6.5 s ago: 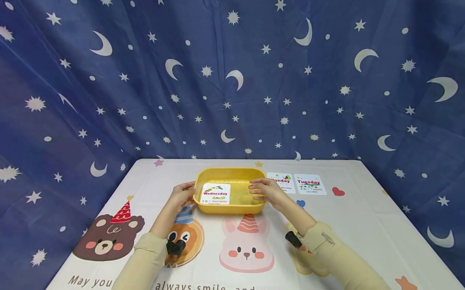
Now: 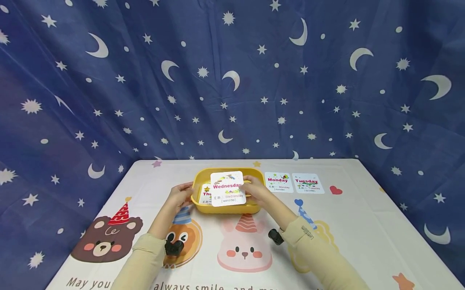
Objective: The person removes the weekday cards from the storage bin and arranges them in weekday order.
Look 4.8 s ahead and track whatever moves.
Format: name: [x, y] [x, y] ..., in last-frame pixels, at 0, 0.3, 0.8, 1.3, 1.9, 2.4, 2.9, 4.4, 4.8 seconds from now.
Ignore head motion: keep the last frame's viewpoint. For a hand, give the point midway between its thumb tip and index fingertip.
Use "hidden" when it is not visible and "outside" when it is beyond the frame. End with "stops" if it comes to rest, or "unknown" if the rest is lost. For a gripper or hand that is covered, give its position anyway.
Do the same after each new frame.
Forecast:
white Wednesday card: [228, 188] [233, 191] [244, 195] [257, 199] [280, 202] [296, 200] [311, 195] [342, 181] [340, 183]
right hand: [237, 184] [243, 186] [254, 189] [267, 193] [288, 195] [306, 198] [320, 198] [354, 185] [353, 186]

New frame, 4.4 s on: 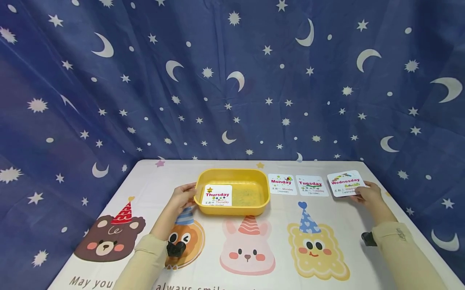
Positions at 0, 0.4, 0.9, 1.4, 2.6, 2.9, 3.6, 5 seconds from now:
right hand: [359, 188] [358, 189] [353, 191] [354, 193] [356, 190] [342, 187] [316, 184] [269, 182]

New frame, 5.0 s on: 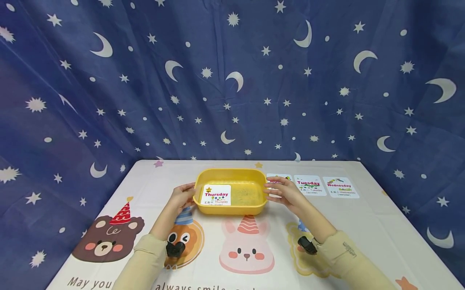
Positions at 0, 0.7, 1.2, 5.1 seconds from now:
right hand: [268, 182] [253, 180] [242, 184] unknown

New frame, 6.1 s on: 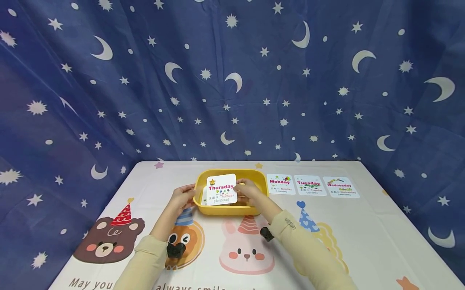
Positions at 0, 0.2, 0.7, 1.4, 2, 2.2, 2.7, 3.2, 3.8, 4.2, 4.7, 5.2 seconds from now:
white Thursday card: hidden [223, 187] [227, 187] [237, 192] [257, 196] [265, 197] [278, 202] [288, 206] [286, 209] stops

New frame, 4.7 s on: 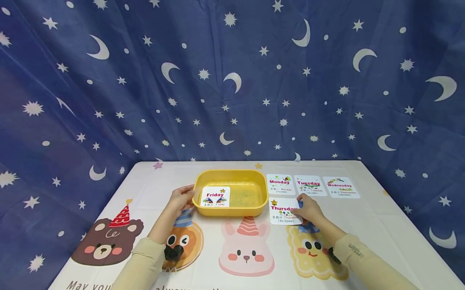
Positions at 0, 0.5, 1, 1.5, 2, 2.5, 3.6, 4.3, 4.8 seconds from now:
right hand: [294, 207] [294, 207] [295, 207] [293, 200] [288, 194] [275, 189] [250, 185] [244, 188] [237, 189]

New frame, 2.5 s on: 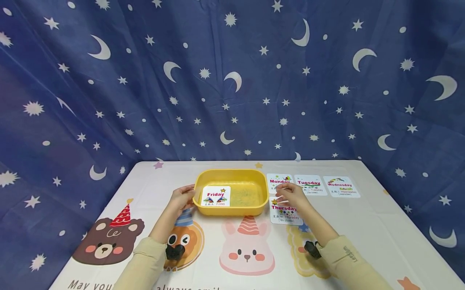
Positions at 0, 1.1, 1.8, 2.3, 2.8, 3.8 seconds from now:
right hand: [276, 189] [250, 185] [244, 187] [237, 188] [231, 191] unknown

